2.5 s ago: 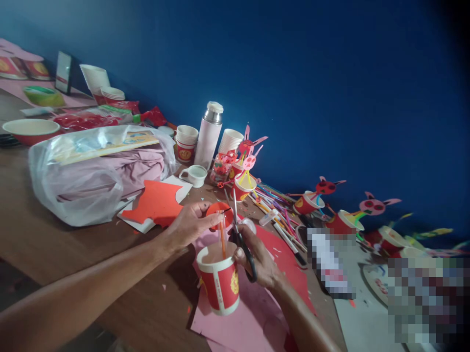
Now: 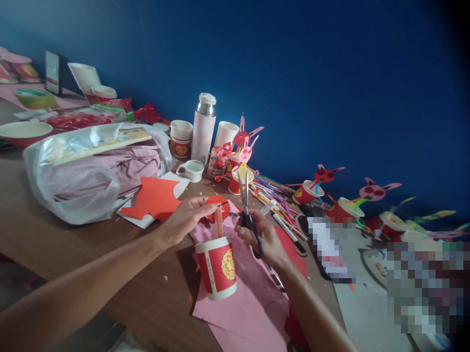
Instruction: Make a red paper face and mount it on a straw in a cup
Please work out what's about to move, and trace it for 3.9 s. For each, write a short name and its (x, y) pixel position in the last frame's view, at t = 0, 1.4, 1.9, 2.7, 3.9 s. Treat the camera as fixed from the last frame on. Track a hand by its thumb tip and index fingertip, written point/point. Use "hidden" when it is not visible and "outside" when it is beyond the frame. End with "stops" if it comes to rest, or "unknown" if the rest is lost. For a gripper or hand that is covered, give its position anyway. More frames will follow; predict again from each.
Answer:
red paper cup with straw and red paper face: (217, 262) (238, 295) (254, 280) (260, 275) (257, 275)
black-handled scissors: (247, 214) (244, 213) (251, 216) (286, 258) (303, 279)
left hand: (222, 205)/(223, 214) (226, 224)/(235, 210) (221, 226)/(226, 223) (227, 226)/(227, 222) (231, 231)/(230, 227)
right hand: (237, 229)/(240, 218) (233, 224)/(235, 225) (239, 224)/(242, 217) (299, 276)/(288, 257) (256, 302)/(260, 244)

